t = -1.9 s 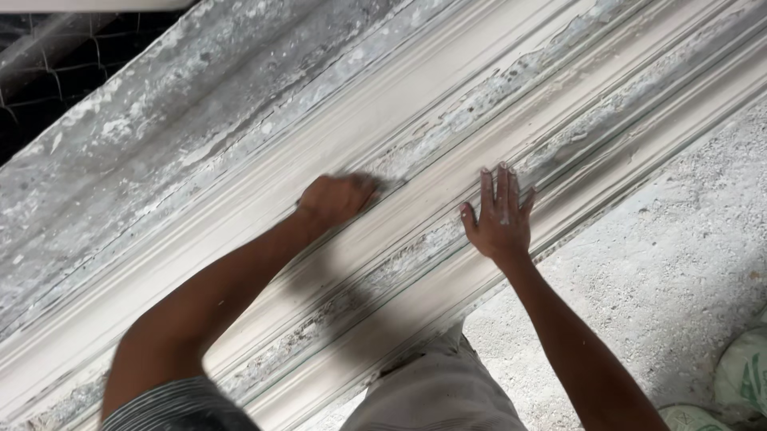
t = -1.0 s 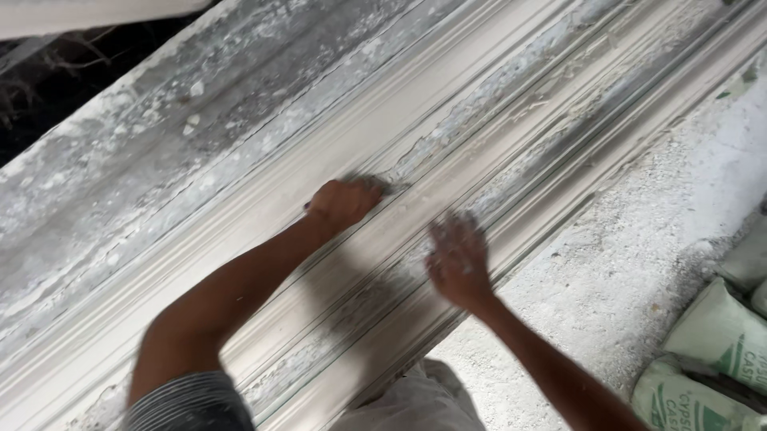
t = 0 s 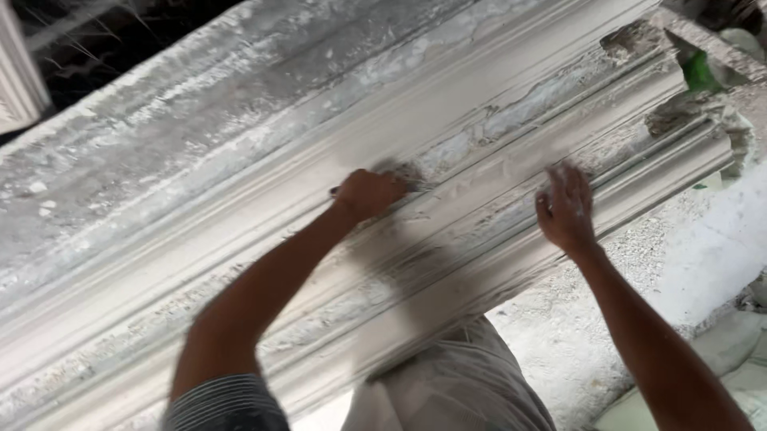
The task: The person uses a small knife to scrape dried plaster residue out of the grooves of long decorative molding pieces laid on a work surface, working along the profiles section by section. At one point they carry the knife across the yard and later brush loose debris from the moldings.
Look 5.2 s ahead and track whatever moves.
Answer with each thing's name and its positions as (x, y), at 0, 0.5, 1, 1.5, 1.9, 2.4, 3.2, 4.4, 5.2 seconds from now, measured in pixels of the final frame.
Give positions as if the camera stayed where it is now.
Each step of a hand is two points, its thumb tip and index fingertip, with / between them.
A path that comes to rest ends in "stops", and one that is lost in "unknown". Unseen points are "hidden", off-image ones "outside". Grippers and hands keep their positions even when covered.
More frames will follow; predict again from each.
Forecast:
putty knife with purple and yellow handle: (403, 186) (429, 168) (472, 152) (456, 163) (510, 136) (603, 83) (447, 263) outside outside
left hand: (390, 193)/(402, 187) (426, 176)/(426, 171) (461, 163)/(468, 151) (441, 173)/(460, 159) (500, 140)/(500, 134) (604, 79)/(595, 79) (465, 287)/(449, 274) outside outside
right hand: (539, 192)/(549, 165) (597, 155)/(612, 125) (593, 162)/(612, 133) (589, 165)/(608, 135) (581, 170)/(604, 138) (577, 170)/(598, 142) (589, 152)/(606, 122) (152, 425)/(143, 420) (96, 409)/(76, 395)

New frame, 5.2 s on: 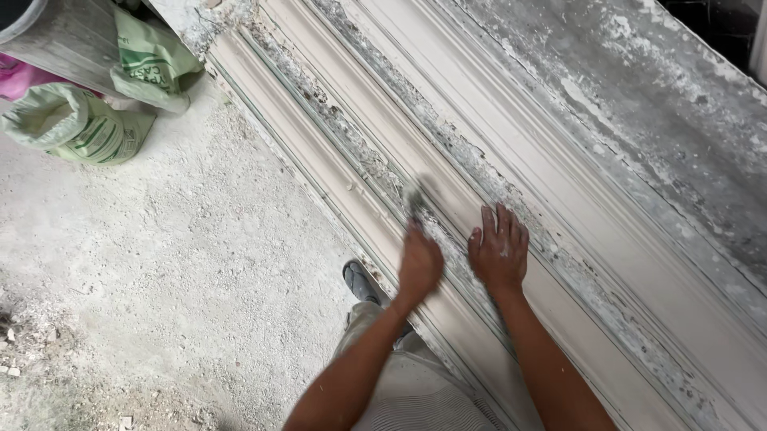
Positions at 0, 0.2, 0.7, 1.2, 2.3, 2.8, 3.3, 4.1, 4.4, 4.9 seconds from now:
putty knife with purple and yellow handle: (416, 211) (379, 168) (341, 122) (322, 97) (365, 167) (449, 250) (484, 284) (579, 393) (522, 325) outside
left hand: (428, 229)/(406, 210) (394, 190)/(377, 177) (354, 139)/(342, 138) (339, 125)/(325, 123) (342, 179)/(358, 166) (427, 256)/(437, 252) (459, 289)/(471, 283) (560, 394)/(558, 387) (493, 318)/(500, 321) outside
right hand: (477, 230)/(487, 207) (479, 232)/(488, 210) (464, 214)/(471, 191) (398, 150)/(406, 127) (455, 249)/(470, 229) (502, 329)/(531, 323) (530, 377)/(560, 379) (535, 394)/(573, 416) (510, 395)/(554, 416) outside

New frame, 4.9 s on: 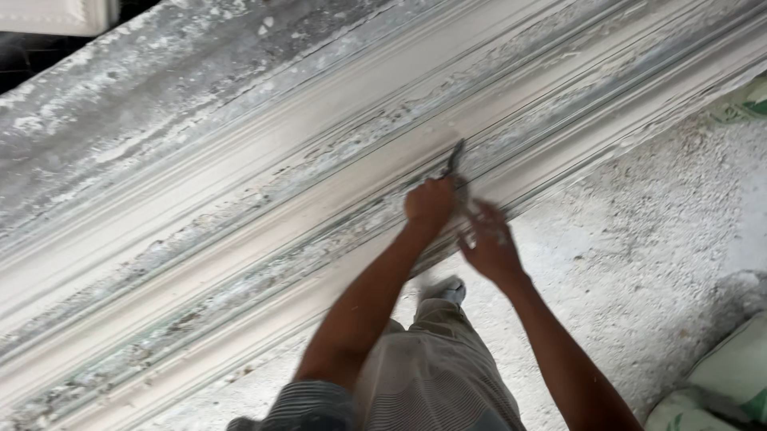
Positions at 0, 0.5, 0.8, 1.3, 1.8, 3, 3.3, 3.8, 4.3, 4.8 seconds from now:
putty knife with purple and yellow handle: (452, 164) (493, 138) (493, 138) (566, 107) (556, 109) (541, 111) (597, 80) (588, 80) (591, 72) (632, 49)
left hand: (447, 187)/(446, 184) (494, 166)/(486, 159) (486, 162)/(484, 156) (557, 132)/(555, 124) (544, 139)/(542, 133) (538, 132)/(539, 122) (585, 106)/(585, 96) (587, 105)/(585, 99) (593, 92)/(589, 89) (630, 71)/(625, 69)
right hand: (460, 239)/(465, 207) (488, 200)/(524, 163) (536, 185)/(549, 158) (572, 164)/(598, 127) (620, 126)/(635, 97) (675, 54)/(685, 24) (676, 56)/(686, 26) (680, 55)/(693, 23) (683, 48)/(696, 18) (690, 42)/(704, 11)

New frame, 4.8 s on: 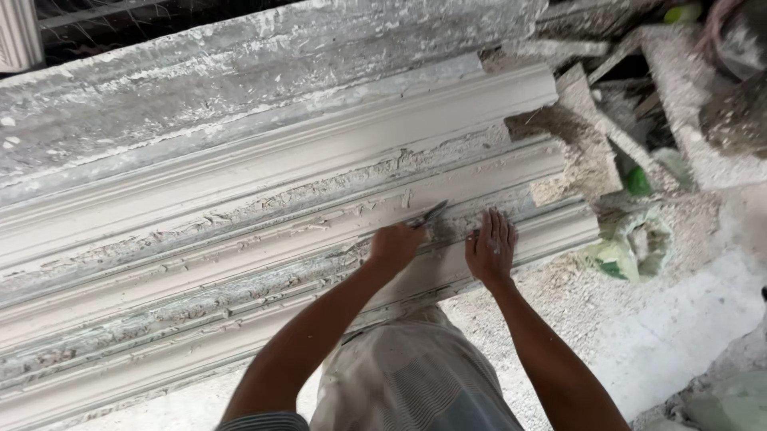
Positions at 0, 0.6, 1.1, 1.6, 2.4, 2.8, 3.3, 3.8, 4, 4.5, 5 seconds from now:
putty knife with purple and yellow handle: (427, 217) (423, 218) (350, 258) (334, 301) outside outside outside outside outside outside outside
left hand: (419, 237)/(420, 232) (414, 237)/(421, 228) (319, 278)/(338, 260) (331, 337)/(321, 314) outside outside outside outside outside outside outside
right hand: (470, 227)/(487, 203) (469, 231)/(483, 207) (476, 237)/(486, 213) (476, 238)/(478, 217) outside outside outside outside outside outside outside

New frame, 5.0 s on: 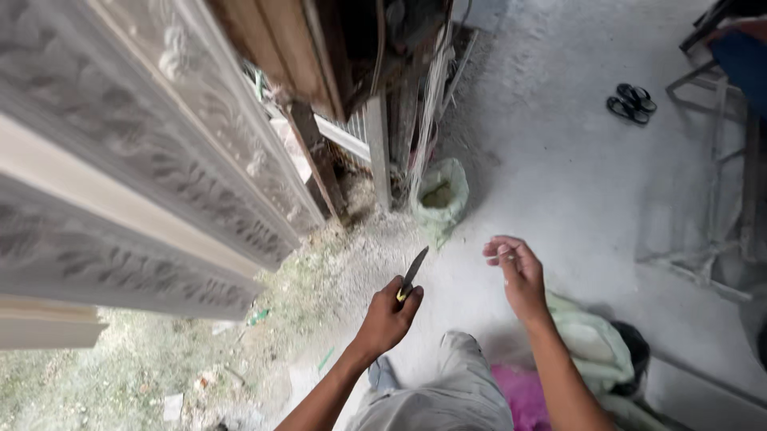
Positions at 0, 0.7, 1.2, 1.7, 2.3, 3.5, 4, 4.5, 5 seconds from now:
putty knife with purple and yellow handle: (410, 277) (443, 184) (446, 171) (423, 184) outside outside hidden hidden hidden
left hand: (418, 289)/(404, 299) (457, 184)/(456, 197) (458, 169)/(458, 184) (437, 183)/(439, 199) outside outside unknown
right hand: (503, 248)/(494, 241) outside outside (483, 10)/(485, 3) (342, 353)/(336, 356) outside outside unknown

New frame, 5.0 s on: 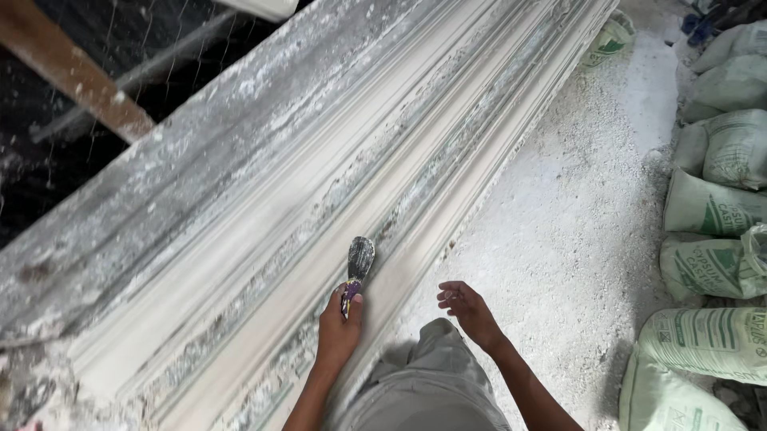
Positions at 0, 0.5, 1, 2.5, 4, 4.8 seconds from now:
putty knife with purple and yellow handle: (356, 274) (315, 258) (327, 281) (421, 182) (555, 81) (546, 109)
left hand: (358, 296)/(349, 285) (319, 276)/(312, 267) (327, 299)/(319, 290) (425, 197)/(422, 194) (555, 96)/(552, 90) (559, 120)/(539, 117)
right hand: (449, 298)/(439, 290) (404, 249)/(399, 242) (381, 275)/(378, 253) (499, 218)/(496, 202) (583, 75)/(583, 63) (559, 64)/(555, 51)

